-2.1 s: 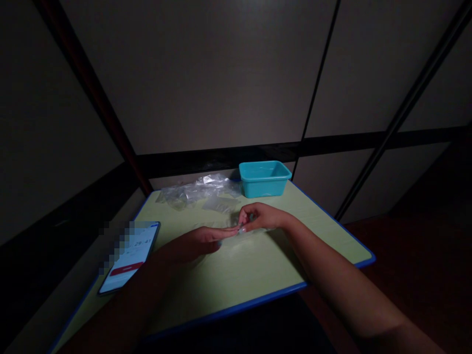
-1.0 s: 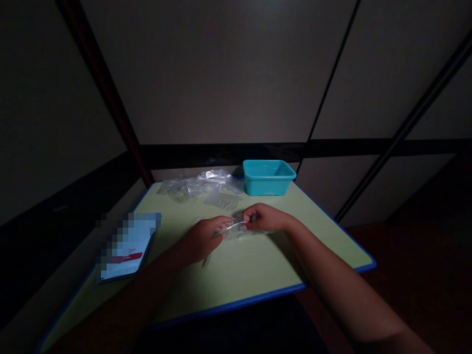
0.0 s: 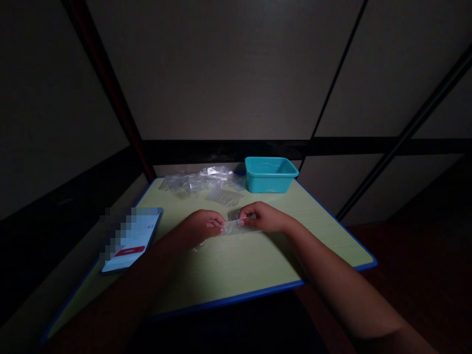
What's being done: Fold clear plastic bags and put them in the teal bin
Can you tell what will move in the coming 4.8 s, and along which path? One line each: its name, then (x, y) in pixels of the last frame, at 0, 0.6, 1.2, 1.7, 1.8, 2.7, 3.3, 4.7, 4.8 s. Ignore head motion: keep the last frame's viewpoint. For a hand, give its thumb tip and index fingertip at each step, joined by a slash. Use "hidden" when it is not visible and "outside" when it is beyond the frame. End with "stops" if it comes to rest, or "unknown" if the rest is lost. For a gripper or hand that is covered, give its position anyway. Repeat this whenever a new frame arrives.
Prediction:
left hand: (225, 232)/(225, 229) (221, 225)/(219, 225) (223, 220)/(224, 216) (224, 219)/(224, 220) (224, 219)/(225, 219) (223, 219)/(222, 223) (220, 220)/(220, 224) (218, 216)/(215, 221) (218, 216)/(214, 222)
right hand: (240, 224)/(243, 228) (241, 217)/(243, 222) (240, 217)/(241, 222) (240, 217)/(242, 222) (240, 217)/(242, 222) (260, 221)/(260, 220) (258, 210)/(260, 213) (258, 207)/(258, 206) (258, 207)/(258, 206)

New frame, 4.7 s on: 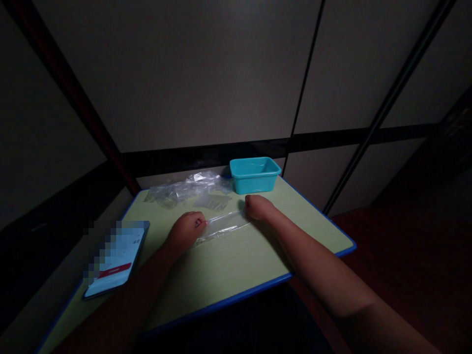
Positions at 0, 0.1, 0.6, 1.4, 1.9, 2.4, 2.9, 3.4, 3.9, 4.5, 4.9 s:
clear plastic bag: (224, 224) (225, 224) (225, 225) (224, 224) (215, 228) (216, 227) (214, 223) (211, 226) (210, 226) (212, 223) (211, 221)
left hand: (206, 222)/(204, 228) (206, 222)/(203, 228) (205, 223)/(201, 227) (204, 223)/(200, 226) (203, 223)/(200, 226) (215, 224)/(212, 216) (211, 233)/(206, 221) (187, 241)/(186, 237) (177, 241)/(183, 236) (239, 257)/(236, 223) (230, 246)/(223, 222)
right hand: (246, 208)/(247, 207) (246, 208)/(247, 206) (246, 208)/(248, 206) (242, 203)/(243, 196) (221, 228)/(220, 207) (222, 228)/(221, 208) (226, 222)/(224, 206) stops

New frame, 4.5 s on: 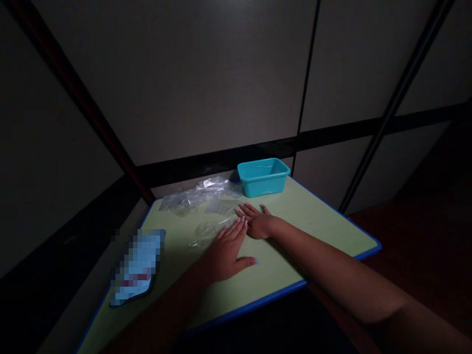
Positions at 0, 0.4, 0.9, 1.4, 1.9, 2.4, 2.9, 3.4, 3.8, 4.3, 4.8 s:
left hand: (254, 261)/(249, 226) (244, 250)/(235, 226) (235, 233)/(228, 212) (227, 228)/(227, 214) (231, 233)/(230, 218) (228, 233)/(226, 218) (229, 233)/(229, 216) (228, 236)/(228, 220) (230, 237)/(226, 219) (228, 235)/(222, 219) (222, 233)/(214, 218)
right hand: (242, 226)/(236, 210) (239, 225)/(236, 210) (239, 223)/(236, 209) (233, 226)/(229, 210) (237, 228)/(238, 209) (246, 215)/(249, 200) (234, 224)/(232, 204) (245, 231)/(243, 207) (258, 218)/(255, 199) (237, 228)/(234, 207) (240, 227)/(239, 208)

